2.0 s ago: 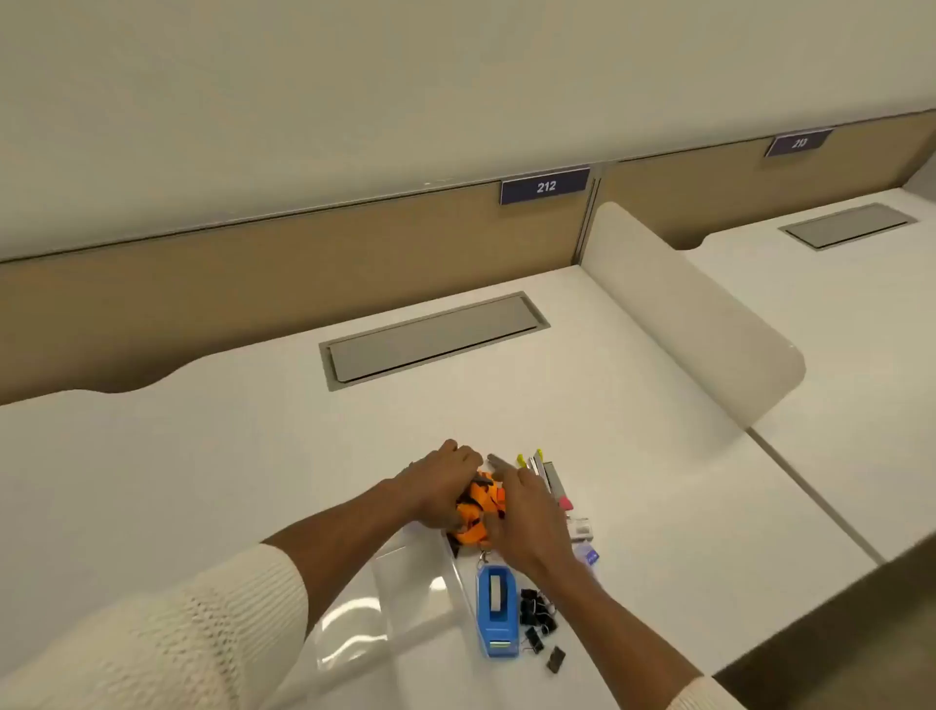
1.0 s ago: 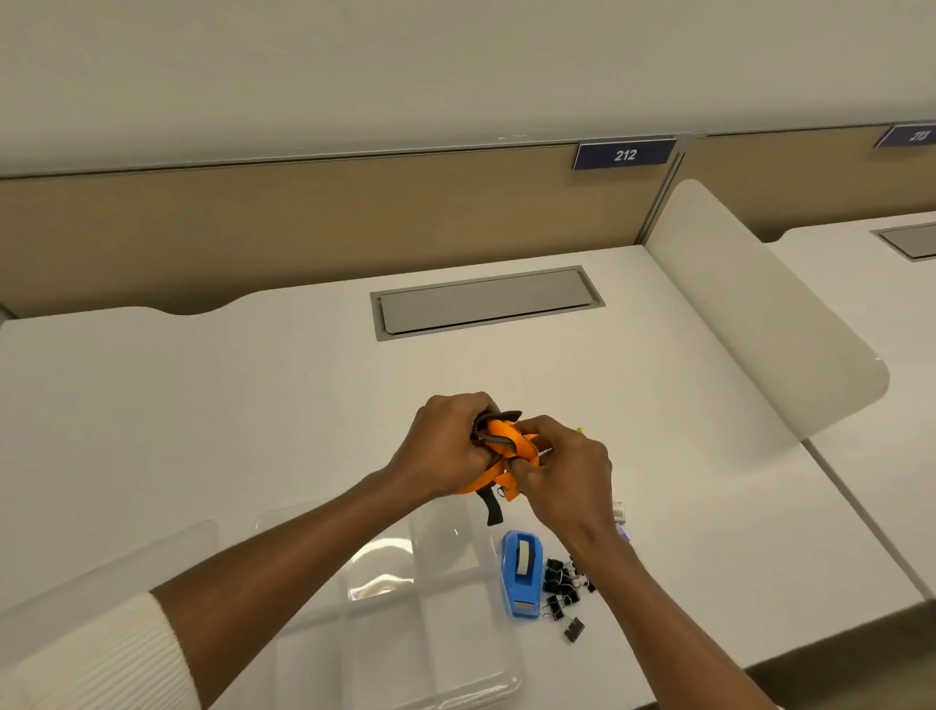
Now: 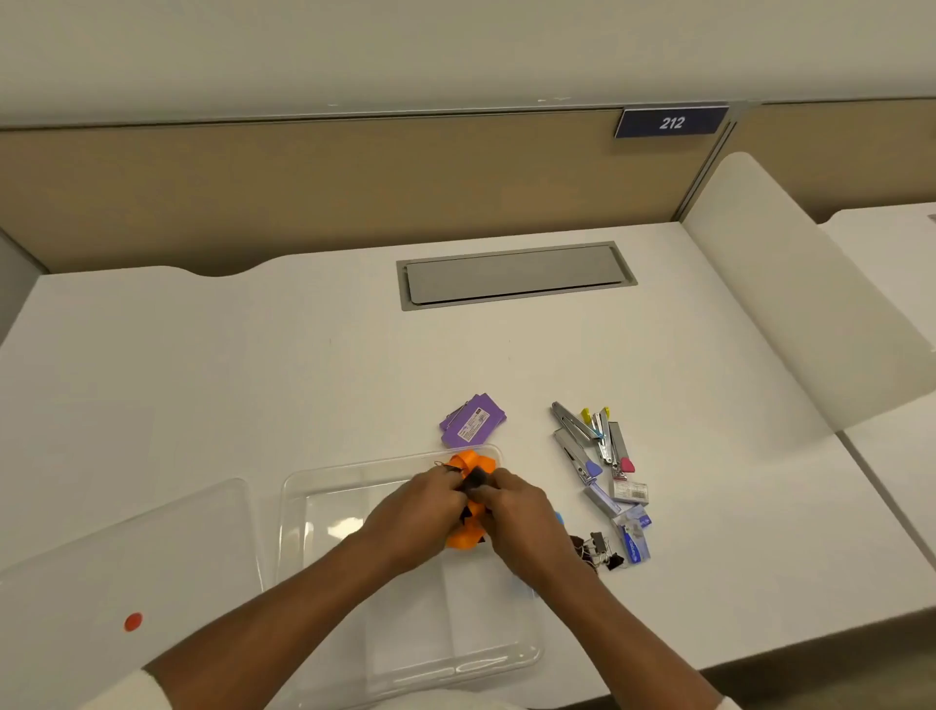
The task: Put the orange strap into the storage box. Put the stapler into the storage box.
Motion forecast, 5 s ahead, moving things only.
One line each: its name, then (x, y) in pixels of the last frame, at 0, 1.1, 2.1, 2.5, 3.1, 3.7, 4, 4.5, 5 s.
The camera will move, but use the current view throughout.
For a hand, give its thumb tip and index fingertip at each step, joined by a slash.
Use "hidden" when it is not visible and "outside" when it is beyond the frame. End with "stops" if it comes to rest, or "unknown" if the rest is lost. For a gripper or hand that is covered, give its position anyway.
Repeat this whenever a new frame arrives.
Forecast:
orange and black strap: (469, 499) (490, 509) (473, 493) stops
blue-tipped staplers: (575, 439) (575, 439) (597, 449) (585, 435) (504, 420) (411, 485) (395, 510) stops
yellow and pink staplers: (610, 441) (610, 441) (605, 419) (631, 427) (585, 420) (449, 518) (429, 523) (371, 509) (408, 520)
left hand: (462, 509)/(471, 501) (492, 494)/(478, 477) (570, 449)/(582, 430) (580, 445)/(566, 429) (510, 433)/(487, 415) (412, 501)/(392, 477) (375, 506)/(355, 506) (364, 531)/(354, 552) (364, 538)/(356, 549)
right hand: (473, 508)/(461, 492) (589, 446)/(587, 439) (598, 441)/(612, 423) (623, 428)/(632, 419) (573, 425)/(577, 409) (443, 525)/(448, 497) (418, 523)/(433, 500) (386, 512)/(401, 466) (409, 535)/(407, 511)

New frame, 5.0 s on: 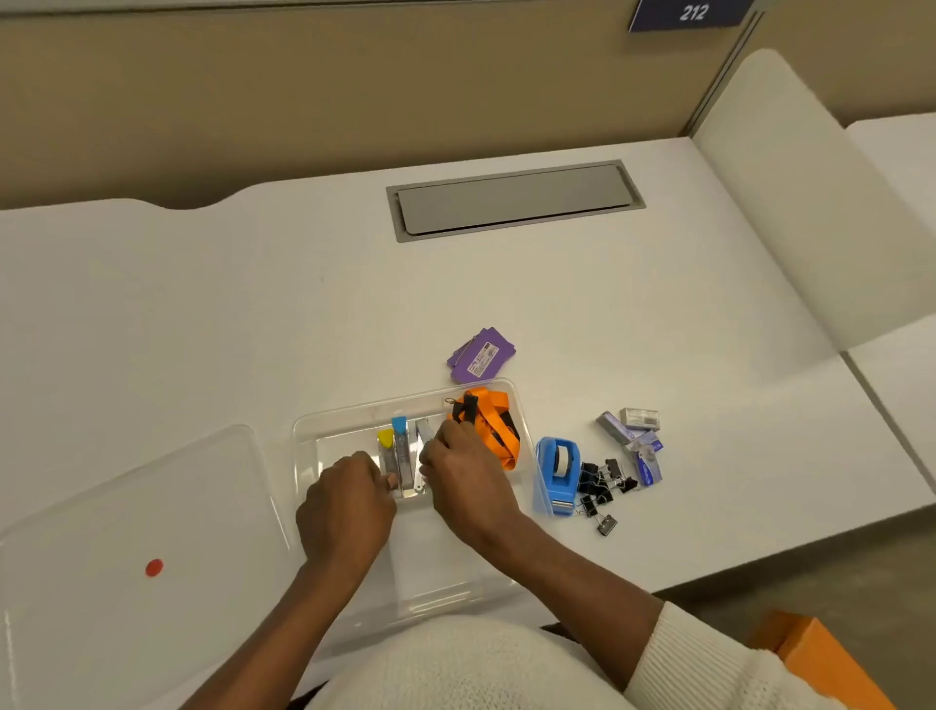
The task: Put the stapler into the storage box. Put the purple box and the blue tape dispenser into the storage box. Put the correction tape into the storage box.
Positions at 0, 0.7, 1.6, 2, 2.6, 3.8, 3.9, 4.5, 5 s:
purple box: (481, 356) (481, 356) (505, 325) (448, 462) (453, 524) (441, 554) stops
blue tape dispenser: (559, 474) (559, 474) (559, 459) (550, 473) (487, 514) (506, 525) stops
small white and blue correction tape boxes: (627, 423) (627, 423) (627, 423) (627, 423) (627, 423) (627, 423) (627, 423) (647, 419) (637, 417)
small blue and lilac correction tape boxes: (645, 457) (645, 457) (645, 457) (645, 457) (645, 457) (645, 457) (645, 457) (657, 448) (665, 446)
left hand: (382, 476)/(376, 487) (484, 366)/(447, 357) (511, 350)/(492, 299) (481, 459)/(434, 412) (469, 535)/(425, 489) (621, 433)/(630, 393) (623, 440)/(634, 394) (636, 433)/(644, 403) (638, 429)/(638, 402)
right hand: (427, 471)/(423, 448) (559, 446)/(592, 425) (548, 437)/(578, 421) (537, 458)/(560, 424) (484, 536)/(502, 498) (638, 457)/(673, 442) (635, 458)/(669, 441) (639, 452)/(671, 447) (645, 435)/(674, 428)

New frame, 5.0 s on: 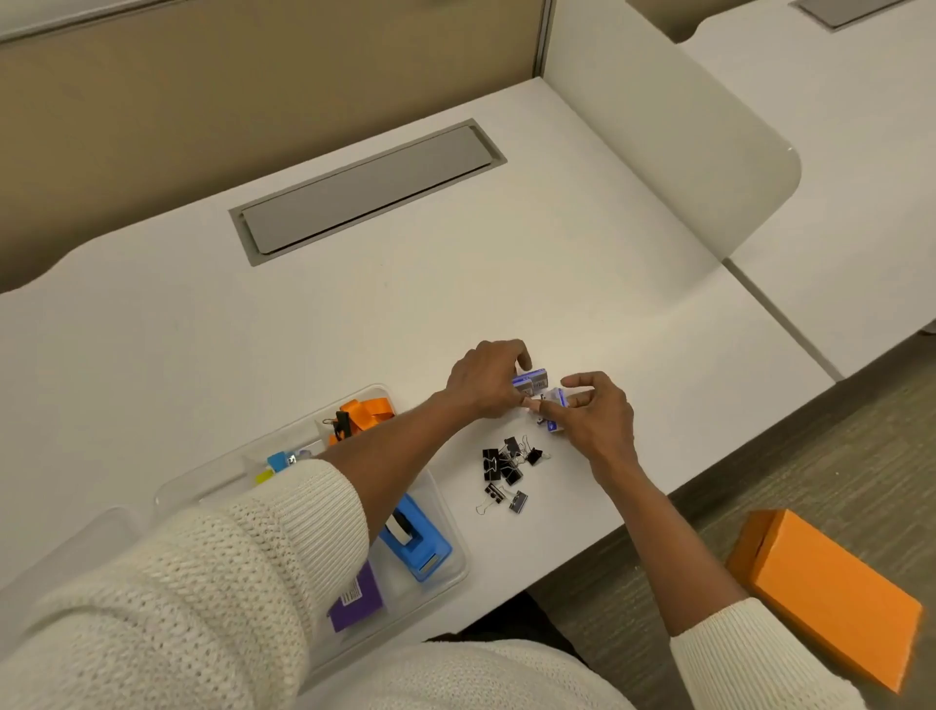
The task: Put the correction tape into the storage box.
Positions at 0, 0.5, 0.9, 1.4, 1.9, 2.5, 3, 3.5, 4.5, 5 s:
small white and blue correction tape boxes: (531, 382) (414, 399) (269, 506) (213, 565) (215, 516) hidden hidden hidden (220, 547) (220, 547)
small blue and lilac correction tape boxes: (554, 407) (459, 387) (273, 464) (203, 529) (228, 512) (261, 507) (257, 503) (249, 508) (225, 516) (229, 535)
left hand: (528, 396)/(524, 368) (422, 425)/(401, 401) (282, 526)/(248, 507) (212, 587)/(183, 577) (204, 532)/(175, 537) (206, 526)/(202, 516) (180, 534)/(189, 515) (161, 547)/(155, 537) (168, 534)/(150, 554) (172, 531)/(154, 561)
right hand: (530, 402)/(563, 385) (437, 386)/(450, 366) (264, 475)/(268, 425) (180, 539)/(189, 489) (196, 528)/(218, 481) (220, 524)/(255, 479) (214, 521)/(250, 476) (210, 530)/(240, 481) (210, 503)/(216, 488) (238, 529)/(230, 506)

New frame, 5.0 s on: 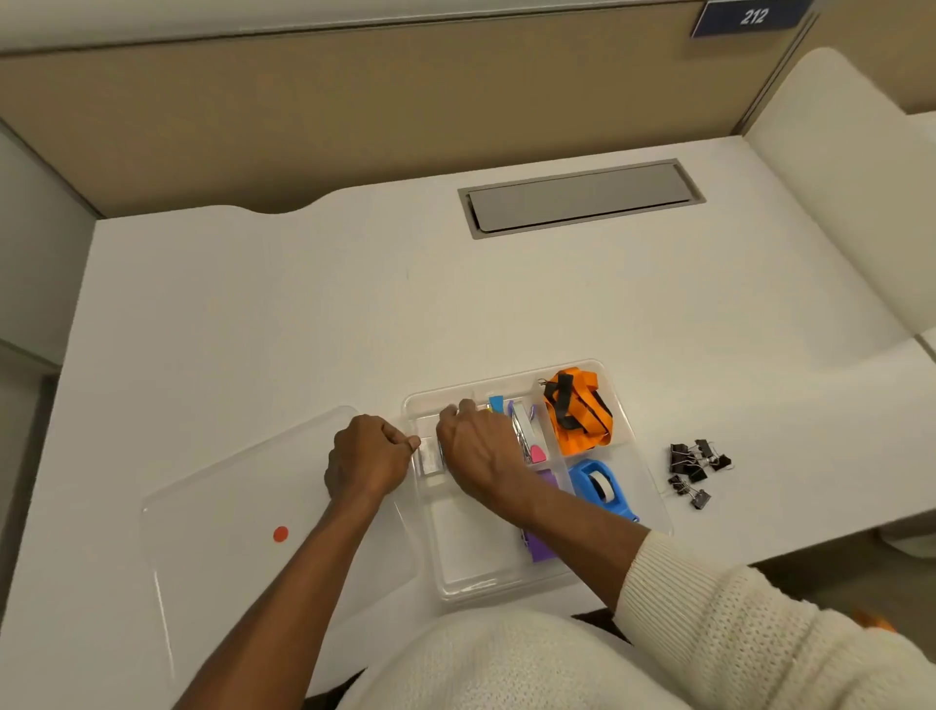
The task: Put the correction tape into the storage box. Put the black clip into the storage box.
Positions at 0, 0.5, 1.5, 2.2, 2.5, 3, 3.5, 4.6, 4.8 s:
bunch of black binder clips: (695, 468) (695, 468) (695, 468) (716, 465) (708, 456) (700, 436) (502, 488) (461, 534) (457, 550)
left hand: (421, 433)/(406, 453) (421, 432)/(405, 458) (597, 426)/(574, 399) (690, 487)/(693, 441) (688, 477)/(689, 432) (684, 445)/(684, 424) (518, 510)/(504, 477) (426, 533)/(417, 532) (426, 527)/(410, 536)
right hand: (461, 449)/(457, 428) (444, 432)/(436, 423) (669, 460)/(703, 415) (695, 488)/(696, 442) (694, 472)/(696, 440) (708, 450)/(704, 425) (517, 500)/(505, 467) (495, 558)/(487, 544) (483, 552)/(470, 541)

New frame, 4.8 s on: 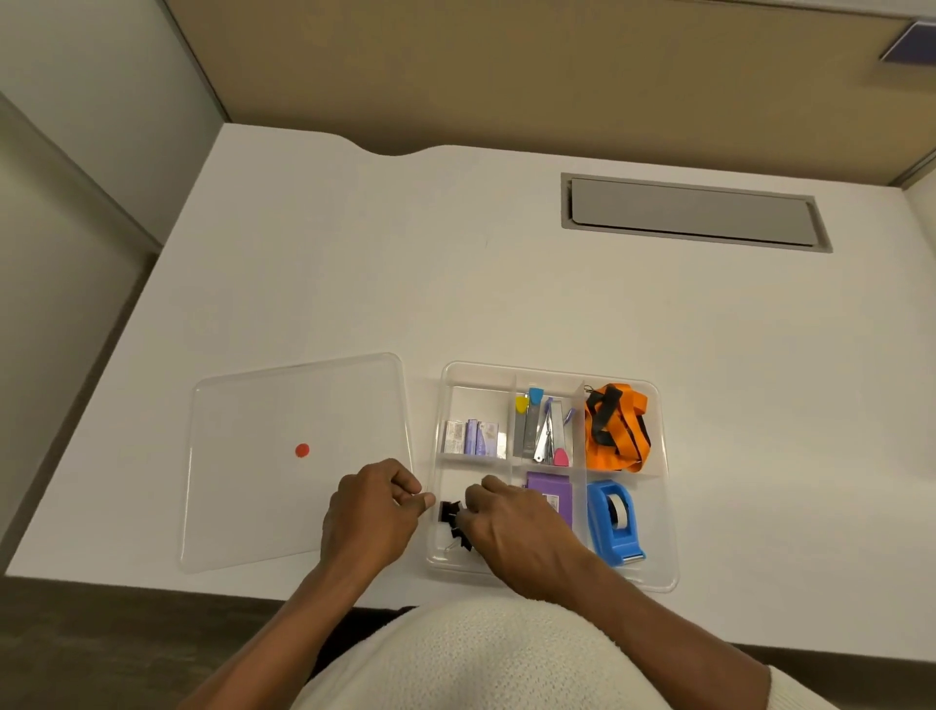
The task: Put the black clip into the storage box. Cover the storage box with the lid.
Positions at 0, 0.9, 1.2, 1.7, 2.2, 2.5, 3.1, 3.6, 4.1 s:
bunch of black binder clips: (455, 521) (481, 521) stops
clear lid with red dot: (301, 449) (298, 451) (288, 448) (257, 418) (495, 438) (551, 459) stops
left hand: (432, 489)/(416, 492) (226, 477)/(159, 481) (215, 459)/(166, 483) (153, 426)/(136, 444) (415, 452)/(368, 429) (493, 493)/(435, 444) (492, 483)/(428, 450) (510, 491)/(455, 418) (518, 502)/(462, 416)
right hand: (479, 532)/(470, 517) (320, 483)/(362, 413) (314, 437)/(369, 392) (302, 386)/(364, 352) (546, 442)/(604, 398) (607, 480)/(659, 433) (598, 498)/(642, 441) (587, 494)/(639, 436) (587, 491)/(637, 435)

